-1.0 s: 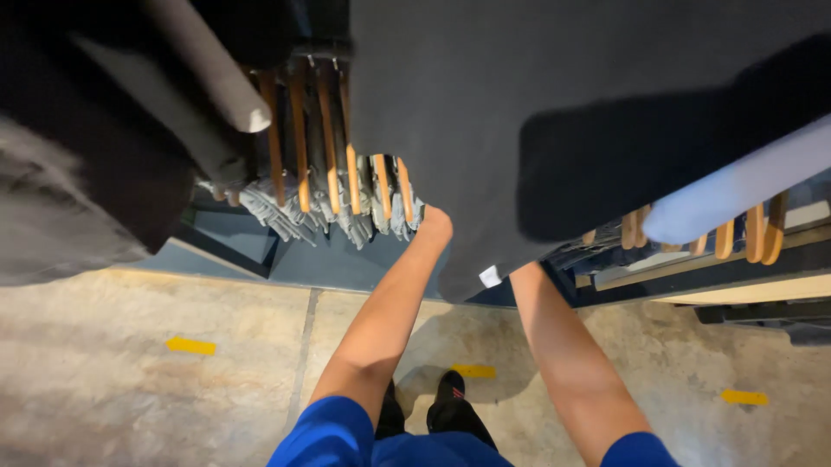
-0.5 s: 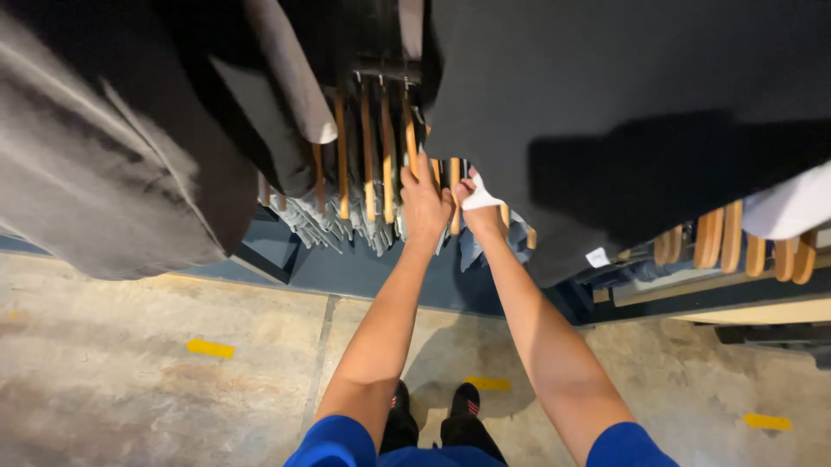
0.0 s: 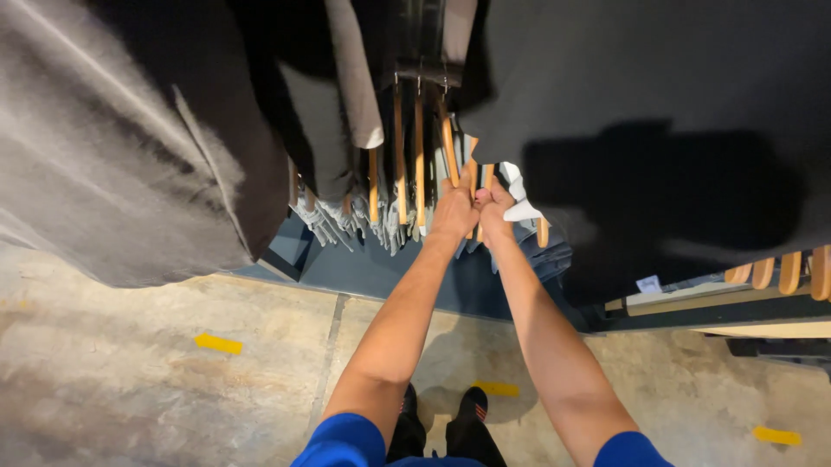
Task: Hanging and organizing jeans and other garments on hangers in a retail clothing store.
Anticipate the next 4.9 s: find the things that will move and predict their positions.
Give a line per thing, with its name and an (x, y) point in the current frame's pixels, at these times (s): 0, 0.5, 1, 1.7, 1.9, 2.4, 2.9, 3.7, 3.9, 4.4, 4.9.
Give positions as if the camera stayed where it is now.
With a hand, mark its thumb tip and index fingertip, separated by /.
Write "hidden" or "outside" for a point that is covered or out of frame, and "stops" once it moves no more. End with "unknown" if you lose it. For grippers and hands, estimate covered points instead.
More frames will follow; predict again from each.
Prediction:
light blue jeans on wooden hanger: (486, 201) (485, 198) (470, 198) (461, 198) (461, 198) (461, 198) (461, 198) (461, 198) (461, 198) hidden hidden
light gray jeans on wooden hanger: (452, 166) (443, 166) (433, 166) (434, 169) (431, 166) (445, 186) (445, 186) (445, 186) (445, 186) hidden hidden
gray jeans on wooden hanger: (419, 175) (419, 175) (419, 175) (400, 154) (397, 151) (429, 182) (429, 182) (429, 182) (429, 182) hidden hidden
gray T-shirt: (123, 162) (123, 162) (123, 162) (123, 162) (123, 162) (123, 162) (123, 162) (193, 58) (264, 48) (387, 105) (379, 141)
left hand: (481, 197)/(463, 161) (474, 196)/(431, 165) (439, 201)/(425, 173) (425, 183)/(413, 172) (411, 193)/(405, 170) (374, 181)/(369, 166) (352, 188)/(349, 171) (293, 223)/(293, 201) (271, 196)/(267, 178) (249, 172)/(240, 138) (261, 171)/(234, 141)
right hand: (480, 191)/(481, 169) (480, 197)/(480, 178) (462, 191)/(468, 171) (431, 175)/(433, 159) (426, 173)/(426, 160) (386, 172)/(388, 158) (369, 190)/(375, 181) (255, 132)/(255, 110) (284, 128)/(302, 94) (336, 170)/(344, 152) (321, 193)/(334, 176)

